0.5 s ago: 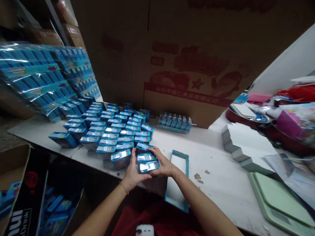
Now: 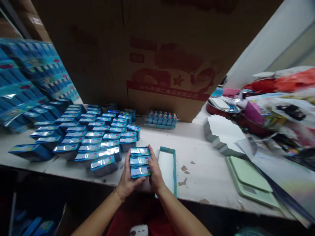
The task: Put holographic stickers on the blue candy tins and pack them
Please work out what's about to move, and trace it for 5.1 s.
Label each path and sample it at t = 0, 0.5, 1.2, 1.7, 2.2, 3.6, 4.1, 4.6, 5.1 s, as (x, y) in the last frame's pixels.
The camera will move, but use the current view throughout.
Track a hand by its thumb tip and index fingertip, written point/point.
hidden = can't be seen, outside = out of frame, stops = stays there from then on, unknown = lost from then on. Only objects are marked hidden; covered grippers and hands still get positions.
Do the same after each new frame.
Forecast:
blue cardboard display tray: (167, 170) (167, 170) (167, 170) (167, 170) (167, 185) hidden (182, 178) (181, 177) (186, 179)
bunch of three blue candy tins: (140, 162) (173, 155) (171, 150) (171, 150) (171, 150) hidden (172, 150) stops
bunch of three blue candy tins: (128, 139) (128, 139) (127, 139) (134, 152) (169, 187) hidden (169, 176) (170, 176) (166, 180)
clear plastic sleeve: hidden hidden hidden hidden hidden (290, 177) (295, 185) (293, 185) (304, 183)
left hand: (146, 175)/(132, 150) (175, 169)/(165, 143) (127, 176)/(124, 161) (131, 181)/(126, 165) (155, 197)/(158, 186) unknown

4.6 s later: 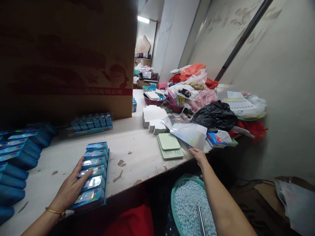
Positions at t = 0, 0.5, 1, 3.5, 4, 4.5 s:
bunch of three blue candy tins: (92, 184) (89, 191) stops
clear plastic sleeve: (186, 140) (171, 139) (105, 169) (93, 144) (83, 150) (75, 171)
left hand: (90, 169)/(84, 155) (100, 175)/(96, 156) (90, 188)/(97, 181) (82, 155)/(90, 154) (71, 169)/(76, 173) (57, 183)/(65, 172)
right hand: (188, 149)/(188, 150) (150, 145)/(149, 147) (112, 177)/(111, 177) unknown

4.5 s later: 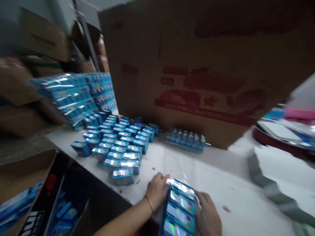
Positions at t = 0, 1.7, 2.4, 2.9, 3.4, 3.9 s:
blue cardboard display tray: (179, 213) (177, 234) (173, 216) (176, 214) (178, 211) (180, 215)
bunch of three blue candy tins: (181, 200) (183, 206) (189, 201) (196, 209) (197, 207) (199, 210)
bunch of three blue candy tins: (176, 229) outside (159, 214) (160, 202) (163, 196) (162, 198)
clear plastic sleeve: (181, 187) (177, 215) (172, 206) (173, 203) (177, 201) (178, 204)
left hand: (165, 185)/(170, 177) outside (149, 202)/(148, 206) (150, 184)/(150, 188) (146, 180)/(147, 177) (146, 188)/(147, 190)
right hand: (196, 198)/(190, 195) outside outside outside unknown

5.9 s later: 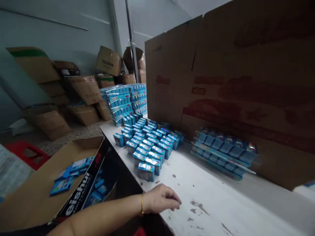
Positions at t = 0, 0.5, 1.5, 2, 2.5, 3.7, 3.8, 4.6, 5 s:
white and blue foldable tray blank: hidden outside (203, 232) outside (216, 229) (207, 230) (209, 230) outside outside
left hand: (179, 207)/(182, 206) outside/(187, 229) outside outside outside outside/(209, 229) (199, 228)/(209, 221) (174, 198)/(181, 199) (174, 203)/(182, 205)

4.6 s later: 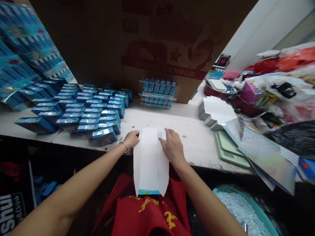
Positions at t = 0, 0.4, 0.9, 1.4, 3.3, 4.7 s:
white and blue foldable tray blank: (151, 162) (149, 168) (150, 168) (148, 169) (150, 142) (154, 144)
left hand: (137, 141)/(142, 139) (138, 143)/(144, 141) (148, 141)/(144, 146) (150, 144)/(148, 140) (148, 158)/(151, 147) (140, 163)/(140, 161)
right hand: (160, 143)/(160, 139) (155, 146)/(149, 142) (160, 143)/(158, 135) (156, 143)/(158, 133) (173, 144)/(172, 142) (157, 164)/(154, 154)

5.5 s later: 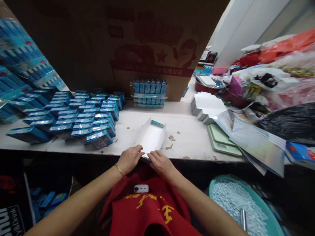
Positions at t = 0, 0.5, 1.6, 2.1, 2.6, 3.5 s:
white and blue foldable tray blank: (151, 138) (148, 141) (147, 136) (149, 135) stops
left hand: (142, 153)/(142, 150) (133, 152)/(134, 145) (142, 151)/(141, 151) (145, 151)/(143, 153) (141, 150)/(145, 143) (141, 149)/(142, 143)
right hand: (151, 164)/(147, 157) (148, 171)/(144, 155) (154, 150)/(152, 154) (152, 160)/(147, 153) (155, 150)/(150, 145) (153, 149)/(147, 143)

